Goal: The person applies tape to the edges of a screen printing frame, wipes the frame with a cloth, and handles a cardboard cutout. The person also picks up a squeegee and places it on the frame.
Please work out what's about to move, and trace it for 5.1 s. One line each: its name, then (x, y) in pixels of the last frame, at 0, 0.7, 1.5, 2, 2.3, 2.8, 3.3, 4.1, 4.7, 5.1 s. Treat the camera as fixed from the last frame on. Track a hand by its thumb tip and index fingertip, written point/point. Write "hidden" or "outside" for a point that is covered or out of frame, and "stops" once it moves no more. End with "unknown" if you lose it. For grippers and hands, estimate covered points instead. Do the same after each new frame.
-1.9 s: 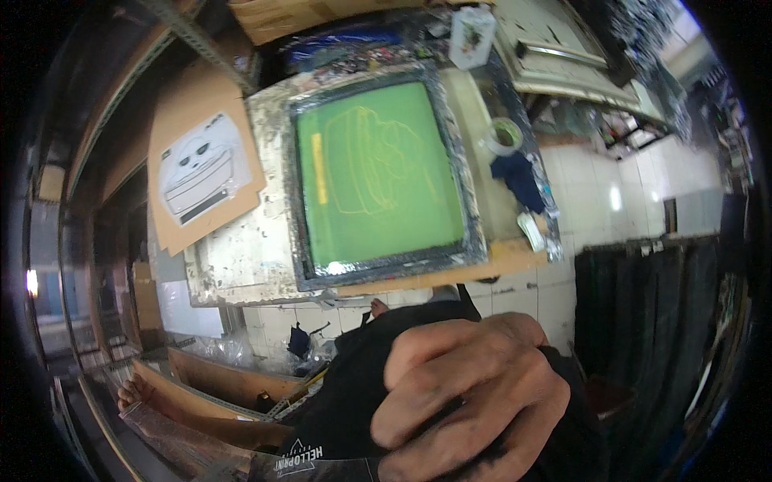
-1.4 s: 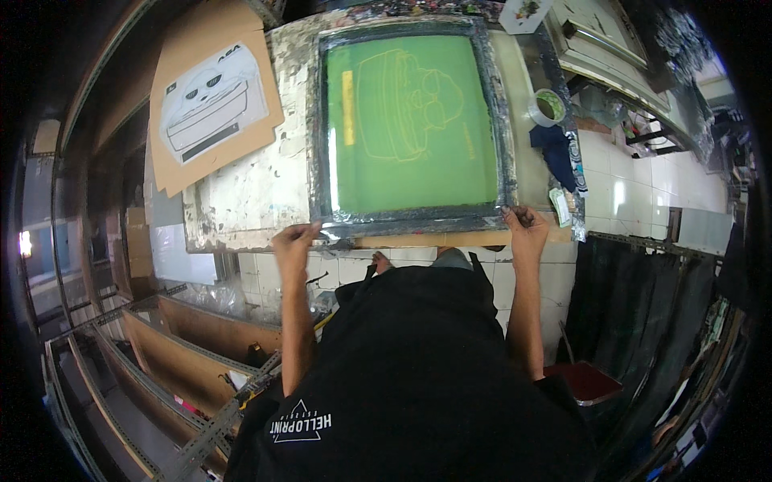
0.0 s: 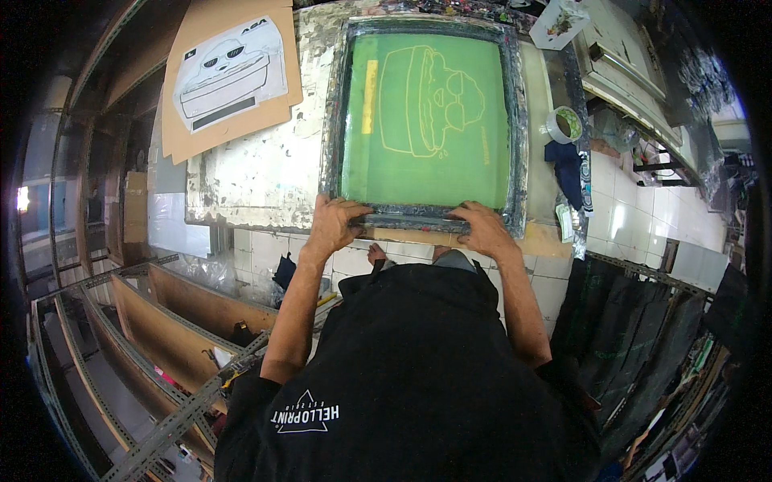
dark blue cloth: (564, 169) (564, 169) (479, 225) (374, 219) (361, 219) (508, 234) (346, 219) (474, 225) (548, 171) (551, 170)
left hand: (363, 231)/(367, 211) (343, 229)/(340, 214) (344, 233)/(319, 209) (353, 229)/(327, 208) (353, 228)/(329, 206) (353, 227)/(326, 207) (348, 225)/(326, 205) (349, 231)/(324, 211) (334, 215)/(312, 214) (326, 210)/(315, 210)
right hand: (460, 239)/(454, 209) (543, 206)/(545, 189) (489, 220)/(487, 208) (377, 217)/(381, 209) (372, 215)/(380, 210) (513, 228)/(514, 216) (345, 213)/(354, 209) (482, 219)/(483, 209) (554, 182)/(559, 164) (552, 179)/(556, 166)

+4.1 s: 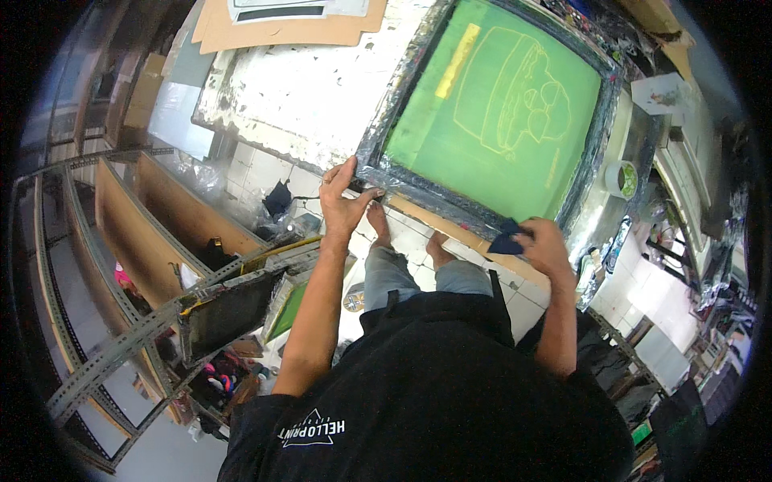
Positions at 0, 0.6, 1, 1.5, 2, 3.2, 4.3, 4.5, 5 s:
green screen printing frame: (499, 106) (499, 106) (499, 106) (499, 106) (499, 106) (499, 106) (530, 93) (560, 84) (471, 40)
dark blue cloth: (507, 239) (591, 217) (592, 216) (509, 205) (537, 222) (590, 201) hidden hidden (598, 220)
left hand: (374, 191)/(355, 160) (366, 168)/(339, 158) (359, 160)/(346, 155) (378, 187)/(343, 147) (389, 188)/(352, 148) (474, 236)/(488, 198) (522, 273)/(541, 248) (523, 306)/(541, 255) (323, 162)/(317, 171)
right hand: (517, 236)/(522, 226) (591, 229)/(603, 215) (590, 225)/(598, 215) (524, 219)/(525, 206) (547, 223)/(544, 217) (583, 213)/(594, 200) (586, 235)/(583, 217) (535, 197)/(515, 176) (526, 189)/(515, 189)

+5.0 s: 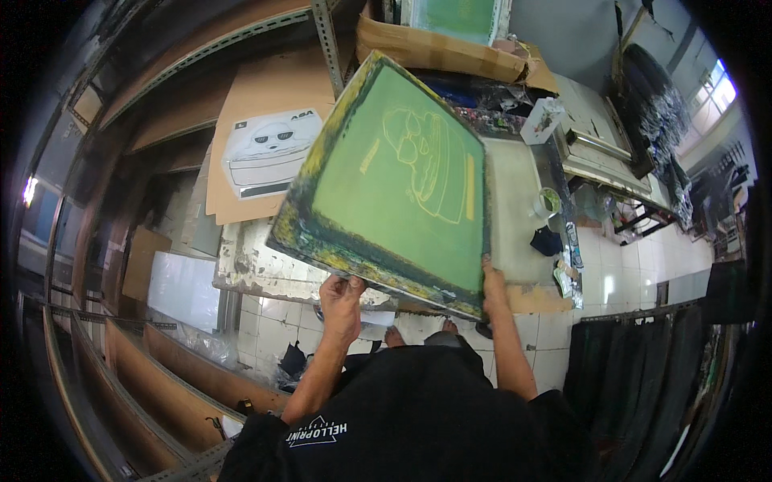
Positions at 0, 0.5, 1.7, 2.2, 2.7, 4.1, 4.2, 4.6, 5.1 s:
green screen printing frame: (408, 175) (441, 204) stops
roll of clear tape: (546, 202) (546, 202) (488, 230) (450, 284) (502, 277) (588, 237) (564, 189) (544, 190) (544, 190)
strip of clear tape: hidden hidden hidden hidden (416, 290) outside outside (322, 469) (298, 422)
left hand: (355, 275)/(351, 284) (386, 285)/(398, 290) (450, 226)/(444, 218) (418, 274)/(416, 277) (375, 265)/(371, 271) (110, 390)/(109, 373) (121, 401)/(118, 382) (158, 361)/(157, 345) (181, 281)/(182, 274)
right hand: (486, 255)/(482, 262) (515, 258)/(518, 270) (503, 247)/(499, 233) (463, 304)/(461, 273) (508, 292)/(510, 265) (597, 254)/(605, 247) (561, 205)/(572, 198) (535, 194)/(544, 183) (600, 235)/(587, 237)

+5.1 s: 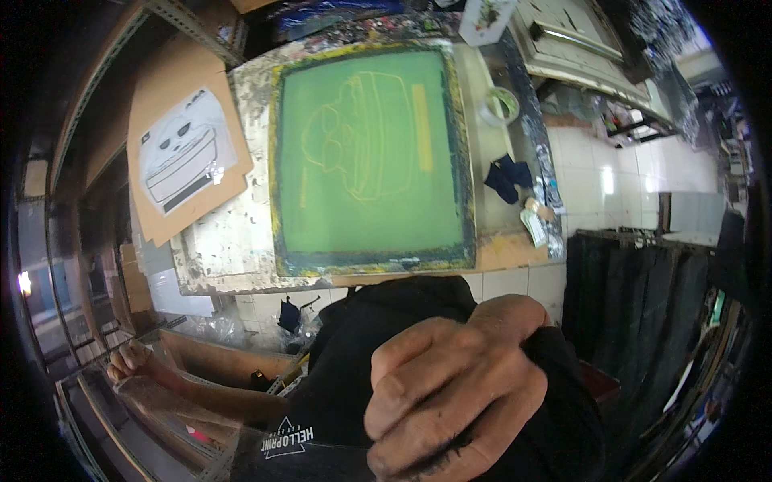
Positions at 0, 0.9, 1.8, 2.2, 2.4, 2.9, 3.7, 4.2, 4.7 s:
dark blue cloth: (507, 178) (507, 178) (507, 178) (507, 178) (506, 177) (437, 211) (348, 222) (498, 189) (503, 188)
strip of clear tape: (241, 443) (397, 232) (398, 234) (389, 236) stops
left hand: (123, 376)/(121, 368) (324, 215)/(318, 225) (330, 215)/(305, 211) (316, 230)/(293, 222) (306, 238)/(286, 231) (310, 260)/(280, 235) (312, 259)/(286, 235) (329, 258)/(316, 226) (312, 267)/(302, 253)
right hand: (440, 431)/(404, 427) (462, 204)/(469, 210) (459, 206)/(476, 207) (488, 200)/(501, 185) (512, 187)/(509, 166) (457, 212)/(452, 199) (388, 217)/(381, 206) (516, 191)/(521, 173) (507, 124)/(511, 108)

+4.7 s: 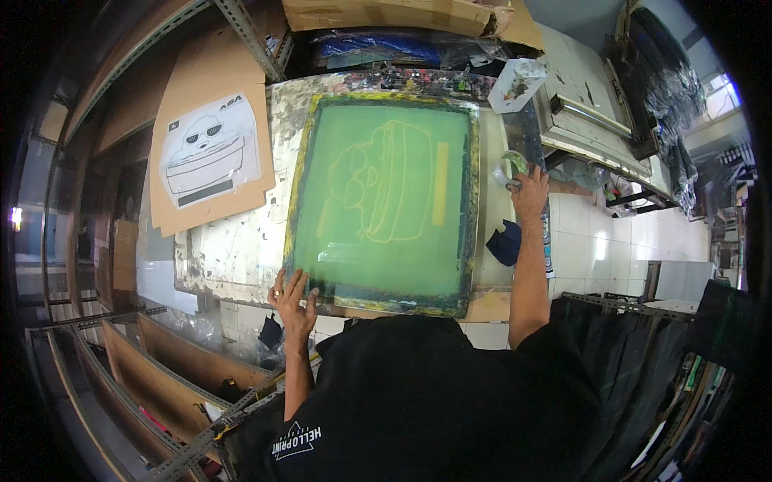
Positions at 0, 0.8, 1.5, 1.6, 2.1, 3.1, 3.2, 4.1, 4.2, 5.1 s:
roll of clear tape: (511, 170) (400, 244) (410, 246) (417, 238) (485, 320) (517, 196) stops
short strip of clear tape: hidden hidden (366, 240) (370, 239) (369, 386) (337, 243) (339, 233) (398, 99) (396, 102) (392, 113)
left hand: (314, 291)/(308, 276) (375, 239)/(372, 232) (341, 230)/(332, 231) (340, 230)/(331, 234) (304, 397)/(270, 391) (309, 238)/(290, 235) (309, 226)/(294, 224) (385, 98)/(380, 100) (385, 100)/(380, 103) (384, 119)/(377, 112)
right hand: (514, 188)/(520, 174) (415, 270)/(415, 248) (400, 244)/(409, 225) (405, 232)/(413, 215) (471, 394)/(486, 399) (504, 203)/(517, 185) (504, 205)/(518, 186) (415, 106)/(420, 97) (408, 106)/(411, 99) (403, 116)/(412, 104)

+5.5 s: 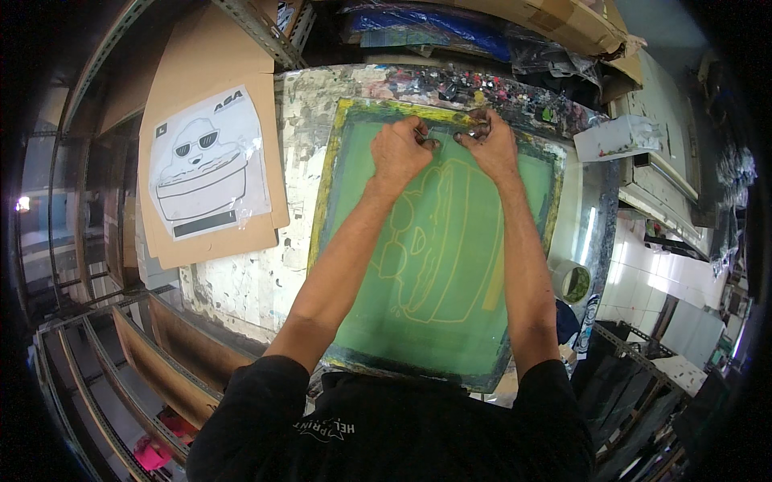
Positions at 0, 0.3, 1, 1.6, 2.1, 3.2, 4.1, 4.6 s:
dark blue cloth: (566, 322) (566, 322) (566, 322) (566, 322) (566, 322) (562, 306) (432, 121) (467, 131)
left hand: (432, 146)/(421, 135) (432, 146)/(421, 136) (429, 148)/(422, 139) (433, 149)/(415, 123) (429, 143)/(401, 115) (332, 197)/(310, 181) (334, 256)/(309, 243) (332, 258)/(306, 245)
right hand: (458, 139)/(473, 118) (459, 140)/(474, 117) (453, 148)/(475, 116) (454, 146)/(489, 113) (461, 137)/(497, 114) (564, 314)/(568, 305) (434, 134)/(433, 125) (466, 145)/(467, 135)

